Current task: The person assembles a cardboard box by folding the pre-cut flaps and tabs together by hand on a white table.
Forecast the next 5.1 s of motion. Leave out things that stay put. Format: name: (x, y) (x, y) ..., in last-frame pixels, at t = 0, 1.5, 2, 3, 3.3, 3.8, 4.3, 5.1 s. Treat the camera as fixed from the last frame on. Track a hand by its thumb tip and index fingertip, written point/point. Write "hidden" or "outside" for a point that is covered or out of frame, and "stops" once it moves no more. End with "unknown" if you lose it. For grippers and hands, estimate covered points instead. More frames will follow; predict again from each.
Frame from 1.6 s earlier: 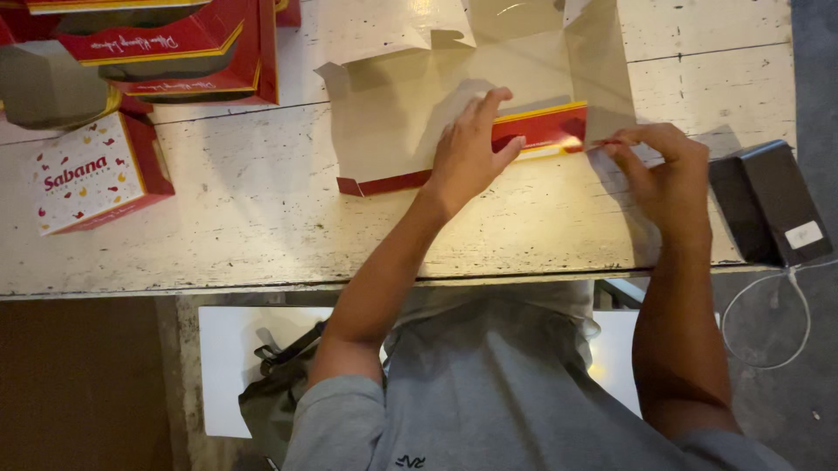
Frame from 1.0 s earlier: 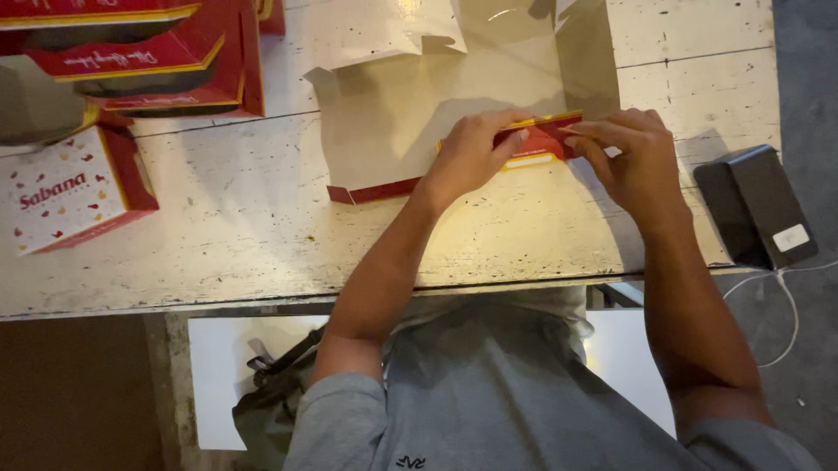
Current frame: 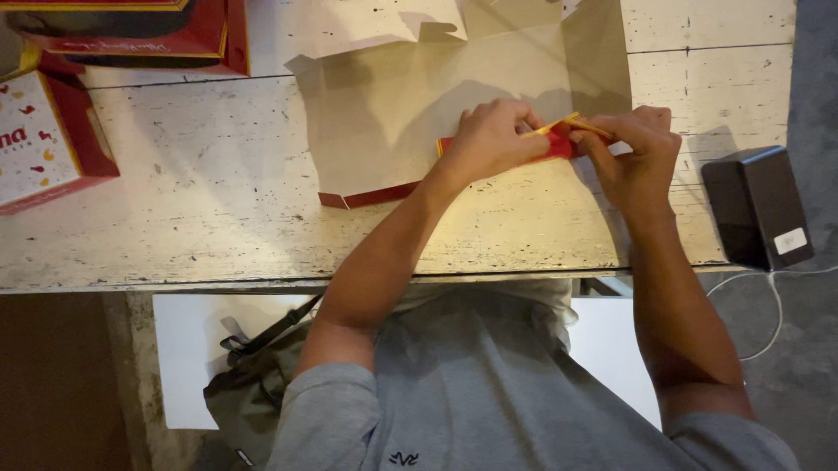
left hand: (542, 140)/(536, 131) (556, 151)/(552, 131) (553, 147)/(554, 134) (552, 137)/(553, 143) (556, 140)/(559, 147) (556, 141)/(557, 150) (549, 159)/(559, 154) (537, 174)/(554, 155)
right hand: (575, 135)/(583, 128) (572, 140)/(581, 132) (570, 143)/(582, 133) (566, 161)/(574, 153) (563, 155)/(571, 141) (562, 152)/(575, 142) (565, 159)/(577, 138) (565, 167)/(584, 147)

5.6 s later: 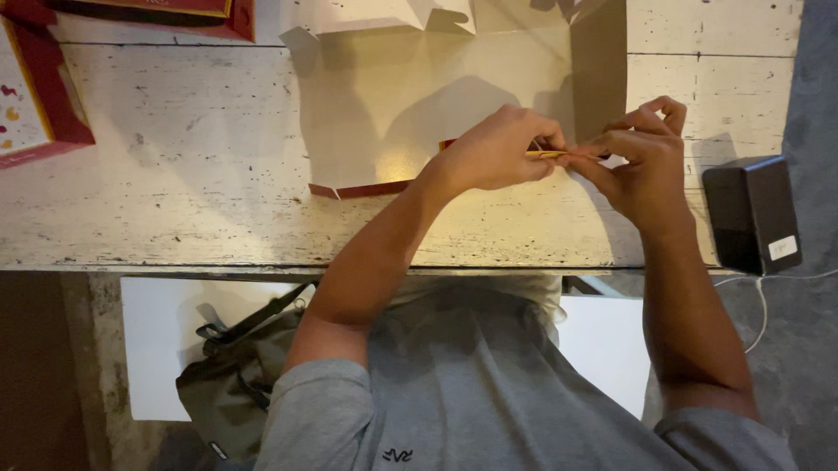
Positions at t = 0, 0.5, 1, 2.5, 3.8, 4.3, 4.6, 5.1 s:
red and yellow cardboard box blank with grey inside: (462, 92) (472, 107) (464, 99) (458, 77) (505, 66) outside outside outside
left hand: (557, 169)/(558, 152) (569, 191)/(567, 177) (549, 22)/outside (559, 31)/outside (599, 138)/(661, 57) (532, 59)/(585, 5) (514, 14)/(501, 2) (503, 20)/(478, 14)
right hand: (562, 166)/(582, 153) (615, 48)/(628, 12) (618, 11)/(619, 4) (606, 40)/(605, 27) (646, 15)/outside (557, 63)/(566, 38) (552, 52)/(557, 47) (535, 62)/(554, 19)

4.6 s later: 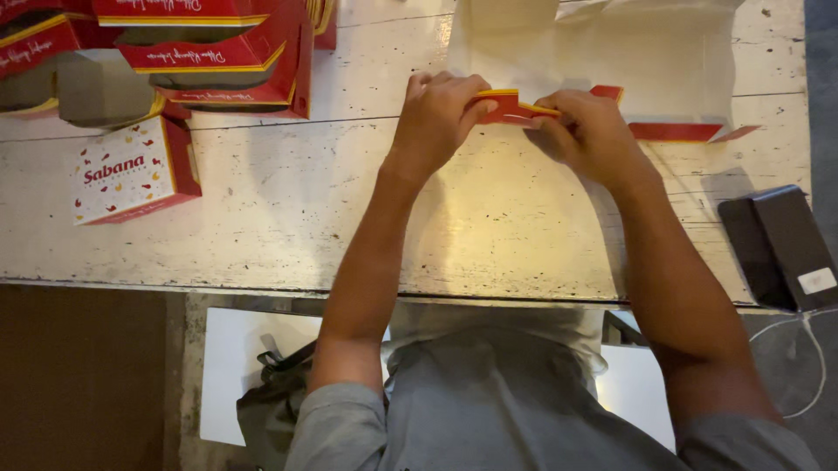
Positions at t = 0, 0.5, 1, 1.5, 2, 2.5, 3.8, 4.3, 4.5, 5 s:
red and yellow cardboard box blank with grey inside: (596, 63) (589, 71) (565, 49) (578, 75) (591, 89) (596, 92) (585, 58) (571, 62) (575, 62) (574, 45)
left hand: (494, 102)/(484, 95) (492, 107)/(473, 105) (487, 103)/(466, 103) (486, 110)/(481, 104) (492, 114)/(476, 115) (496, 122)/(478, 118) (496, 127)/(490, 119) (488, 114)/(478, 101) (494, 132)/(486, 116) (489, 117)/(486, 110)
right hand: (533, 124)/(539, 120) (520, 133)/(530, 101) (518, 125)/(519, 107) (518, 114)/(521, 107) (512, 144)/(522, 139) (507, 148)/(529, 144) (508, 126)/(509, 117) (628, 66)/(619, 52) (607, 124)/(597, 100) (560, 113)/(561, 105)

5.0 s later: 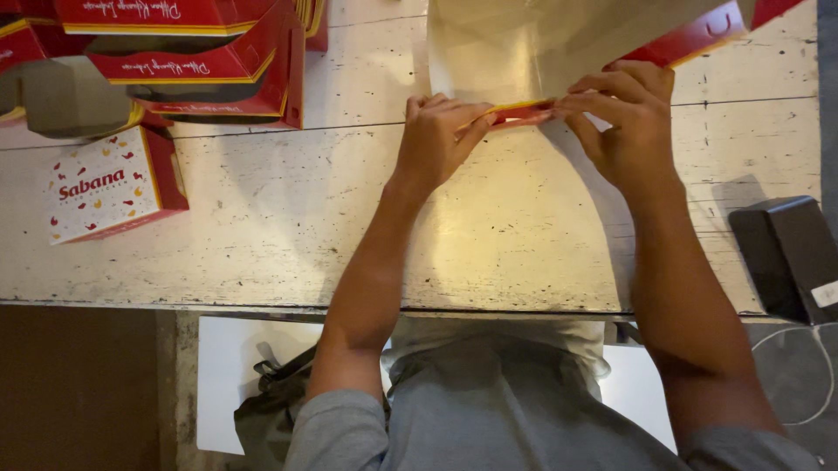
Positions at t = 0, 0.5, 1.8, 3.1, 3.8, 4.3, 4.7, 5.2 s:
red and yellow cardboard box blank with grey inside: (583, 46) (578, 51) (582, 43) (572, 30) (578, 28) stops
left hand: (492, 119)/(489, 112) (489, 117)/(484, 113) (502, 129)/(498, 124) (506, 128)/(510, 117) (497, 126)/(499, 105) (504, 132)/(503, 106) (508, 126)/(507, 104) (512, 120)/(512, 116)
right hand: (566, 117)/(568, 109) (546, 114)/(552, 117) (528, 126)/(539, 119) (516, 127)/(522, 117) (521, 113)/(526, 107) (519, 118)/(532, 111) (521, 126)/(542, 112) (543, 112)/(539, 105)

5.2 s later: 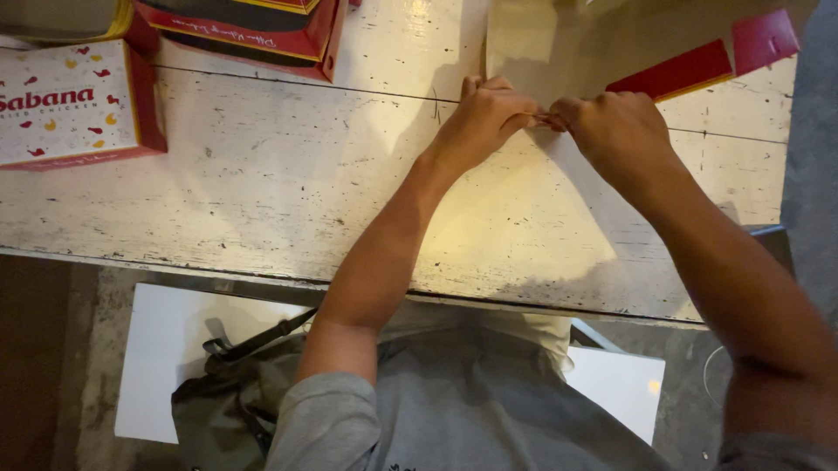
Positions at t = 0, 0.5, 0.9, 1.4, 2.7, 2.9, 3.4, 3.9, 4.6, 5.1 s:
red and yellow cardboard box blank with grey inside: (622, 50) (602, 43) (597, 38) (612, 48) (588, 32) (580, 27) (567, 21) (550, 8) (535, 9) (560, 3)
left hand: (536, 121)/(536, 117) (532, 113)/(533, 105) (538, 116)/(542, 98) (481, 31)/(488, 7) (529, 100)/(530, 90) (541, 109)/(544, 101) (551, 114)/(569, 91) (535, 94)/(507, 79) (546, 97)/(506, 83) (584, 91)/(548, 67)
right hand: (566, 120)/(561, 113) (575, 106)/(563, 88) (546, 151)/(551, 95) (648, 121)/(643, 116) (610, 126)/(601, 106) (589, 122)/(590, 102) (575, 117)/(575, 99) (553, 114)/(553, 87) (562, 102)/(557, 85) (586, 118)/(595, 67)

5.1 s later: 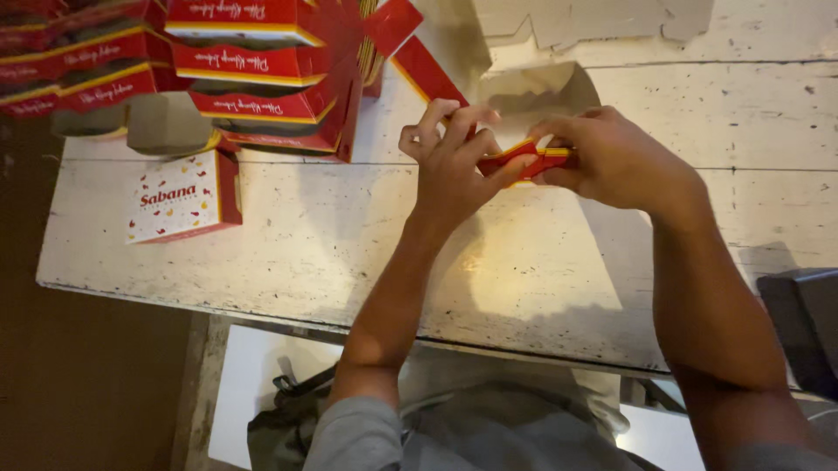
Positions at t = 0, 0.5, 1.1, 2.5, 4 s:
red and yellow cardboard box blank with grey inside: (491, 102) (546, 99) (559, 113) (612, 101) (610, 144)
left hand: (530, 160)/(496, 146) (580, 138)/(565, 122) (602, 153)/(567, 127) (643, 194)/(627, 182) (622, 211)/(612, 196)
right hand: (536, 181)/(533, 141) (599, 173)/(586, 134) (593, 191)/(596, 142) (657, 210)/(666, 187) (611, 205)/(614, 200)

